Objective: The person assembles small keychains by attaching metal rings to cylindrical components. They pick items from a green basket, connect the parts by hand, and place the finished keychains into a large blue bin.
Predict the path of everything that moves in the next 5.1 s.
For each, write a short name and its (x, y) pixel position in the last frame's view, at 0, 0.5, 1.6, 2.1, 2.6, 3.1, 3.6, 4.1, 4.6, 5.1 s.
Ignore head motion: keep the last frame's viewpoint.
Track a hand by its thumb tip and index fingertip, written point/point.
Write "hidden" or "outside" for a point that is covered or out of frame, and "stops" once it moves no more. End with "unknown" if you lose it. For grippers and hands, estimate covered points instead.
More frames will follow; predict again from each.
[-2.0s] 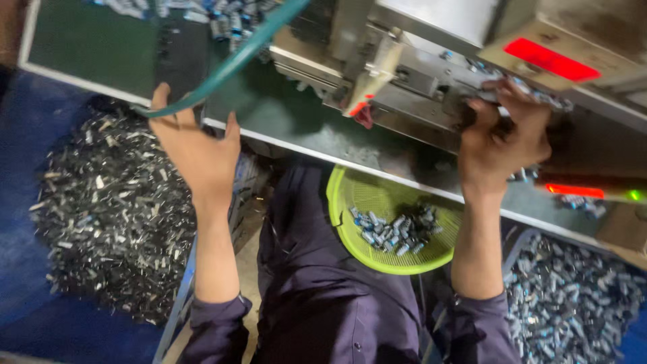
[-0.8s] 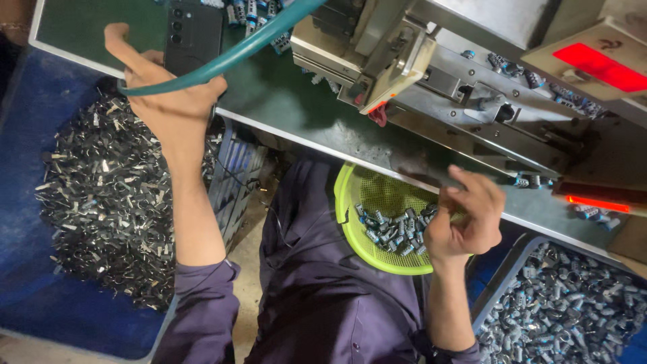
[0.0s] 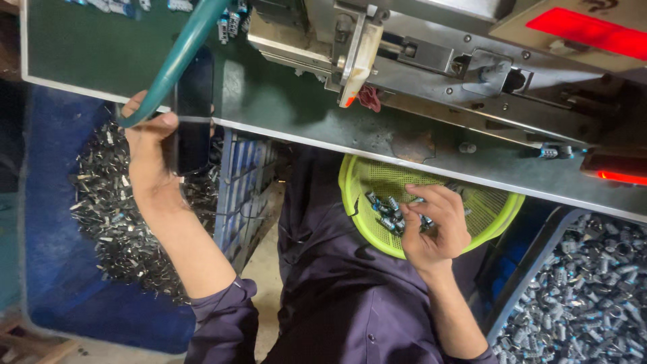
black smartphone: (193, 109) (184, 111) (216, 159) (223, 152) (197, 112) (190, 80) (189, 56) (199, 84) stops
small blue cylindrical component: (425, 219) (406, 221) (400, 220) (397, 221) (396, 222) (389, 218) hidden hidden hidden (407, 221)
left hand: (170, 117)/(153, 95) (162, 125)/(142, 94) (176, 178)/(219, 141) (183, 172)/(229, 133) (218, 136)/(151, 142) (222, 103)/(172, 116) (211, 91)/(162, 71) (247, 121)/(235, 105) (383, 223)/(380, 208) (409, 218)/(409, 212)
right hand: (407, 198)/(418, 202) (388, 199)/(392, 200) (380, 196)/(386, 198) (377, 199)/(382, 200) (380, 198)/(379, 201) (375, 201)/(373, 199) (370, 208)/(372, 204) (409, 207)/(416, 194) (426, 226)/(424, 228) (410, 222)/(433, 221)

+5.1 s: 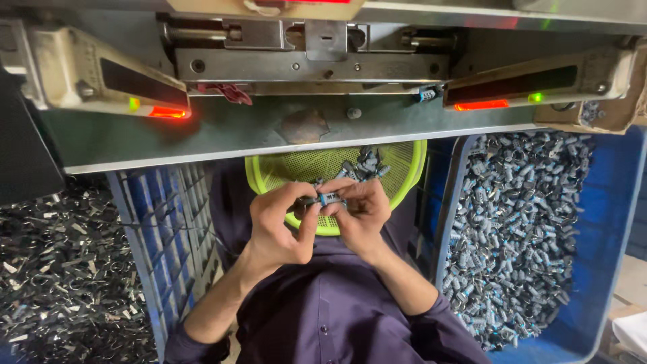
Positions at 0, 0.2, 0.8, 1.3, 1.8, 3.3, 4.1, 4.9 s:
small blue cylindrical component: (329, 199) (339, 183) (327, 35) (347, 22) hidden hidden hidden hidden
small blue cylindrical component: hidden hidden hidden hidden (333, 190) (336, 16) hidden hidden
small blue cylindrical component: hidden hidden hidden hidden hidden hidden (320, 182) (338, 17)
left hand: (318, 200)/(314, 195) (305, 250)/(300, 239) (330, 200)/(322, 189) (339, 188)/(342, 170) (321, 193)/(311, 185) (300, 189)/(313, 203) (300, 196)/(298, 186) (308, 198)/(303, 187)
right hand: (329, 199)/(348, 192) (341, 183)/(346, 175) (348, 32)/(340, 35) (360, 173)/(354, 168) (340, 186)/(336, 175) (338, 2)/(341, 1) (326, 181)/(341, 173) (349, 14)/(352, 9)

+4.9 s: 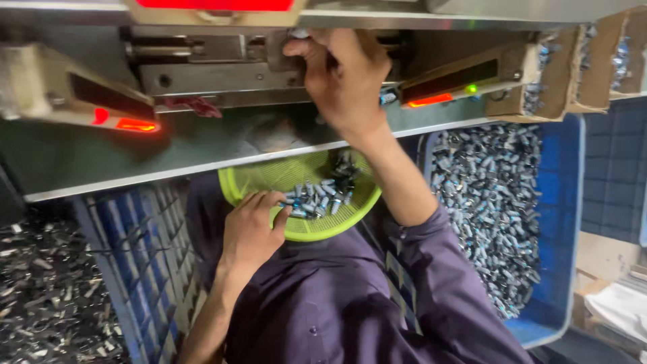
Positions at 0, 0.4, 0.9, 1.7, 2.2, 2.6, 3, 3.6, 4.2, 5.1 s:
small blue cylindrical component: hidden hidden hidden (322, 186) (328, 96) (296, 49) (299, 57) hidden hidden hidden
small blue cylindrical component: hidden hidden hidden hidden hidden hidden (293, 192) (298, 176) (288, 49) hidden
left hand: (288, 207)/(282, 197) (342, 163)/(342, 159) (338, 169)/(336, 162) (314, 201)/(309, 192) (261, 191)/(266, 185) (246, 192)/(263, 200) (268, 195)/(256, 177) (261, 225)/(265, 211) (334, 191)/(336, 175) (286, 203)/(277, 192)
right hand: (309, 31)/(310, 26) (326, 89)/(304, 62) (365, 177)/(365, 166) (325, 179)/(331, 173) (331, 92)/(342, 86) (312, 50)/(290, 36) (291, 189)/(288, 180) (299, 182)/(307, 171) (306, 51)/(301, 46) (290, 199)/(297, 190)

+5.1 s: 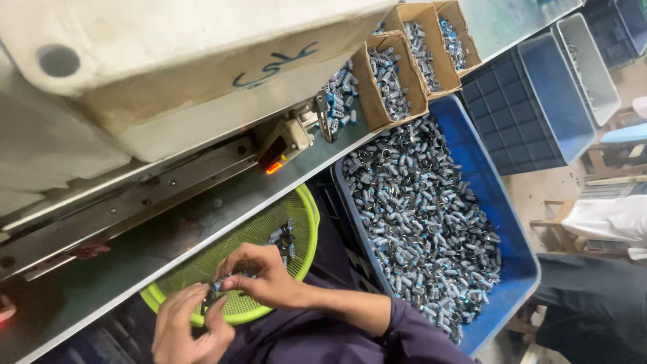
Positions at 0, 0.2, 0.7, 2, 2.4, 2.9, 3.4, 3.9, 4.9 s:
small blue cylindrical component: (219, 285) (205, 294) (229, 228) hidden hidden hidden hidden hidden hidden
small blue cylindrical component: hidden hidden hidden hidden (251, 274) (257, 250) (143, 166) (134, 164) hidden
left hand: (217, 291)/(200, 287) (197, 312)/(193, 312) (196, 306)/(185, 309) (228, 288)/(228, 286) (237, 291)/(225, 287) outside (265, 277)/(259, 273) (275, 245)/(272, 241) (220, 296)/(214, 292)
right hand: (222, 284)/(225, 272) (214, 296)/(215, 282) (233, 232)/(242, 212) (278, 239)/(270, 232) (253, 275)/(269, 253) (254, 259)/(260, 240) (170, 155)/(144, 154) (250, 259)/(233, 260) (244, 215)/(262, 199)

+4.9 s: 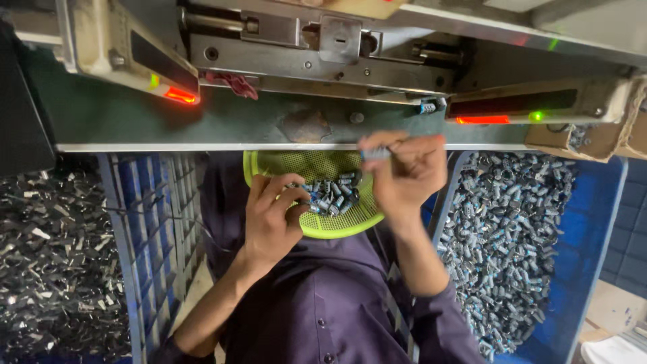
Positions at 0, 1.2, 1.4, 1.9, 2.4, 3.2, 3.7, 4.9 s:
small blue cylindrical component: hidden (326, 191) (313, 195) (373, 65) hidden hidden hidden hidden
small blue cylindrical component: hidden hidden hidden hidden hidden (342, 202) (337, 195) (357, 42)
left hand: (303, 205)/(303, 199) (308, 201)/(304, 193) (292, 204)/(295, 197) (270, 220)/(295, 216) (355, 183)/(348, 176) (325, 214)/(335, 198) (320, 211)/(325, 206) (304, 220)/(298, 210)
right hand: (372, 150)/(403, 147) (327, 196)/(337, 184) (316, 200)/(327, 186) (376, 68)/(398, 76) (378, 82)/(366, 84) (346, 203)/(345, 193) (341, 199)/(355, 188) (318, 203)/(317, 192)

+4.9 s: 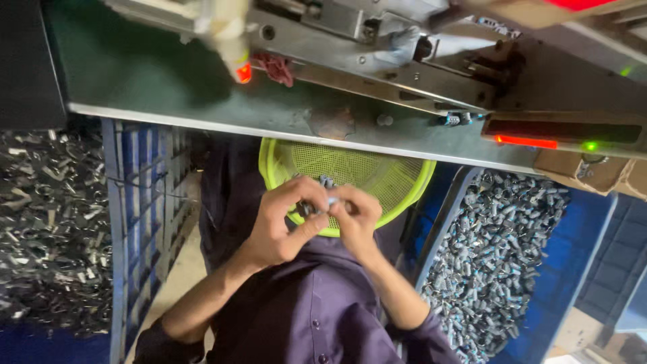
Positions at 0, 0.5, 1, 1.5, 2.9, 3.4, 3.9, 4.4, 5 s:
small blue cylindrical component: (332, 201) (330, 194) (387, 57) hidden hidden hidden hidden hidden hidden
small blue cylindrical component: hidden hidden hidden hidden (334, 199) (353, 196) (334, 211) (348, 194) (400, 57)
black strip with metal tab: hidden hidden hidden hidden hidden (327, 201) (295, 216) (214, 146) (253, 114)
left hand: (320, 217)/(315, 206) (322, 200)/(320, 192) (274, 245)/(303, 236) (318, 205)/(318, 198) (326, 208)/(327, 194) (344, 205)/(341, 198) (338, 214)/(342, 198) (243, 154)/(248, 155) (292, 115)/(265, 133)
right hand: (328, 200)/(328, 189) (328, 197)/(345, 188) (400, 84)/(418, 69) (375, 67)/(376, 43) (347, 209)/(338, 199) (347, 194)/(368, 190) (335, 215)/(338, 192) (341, 204)/(356, 187) (422, 105)/(422, 85)

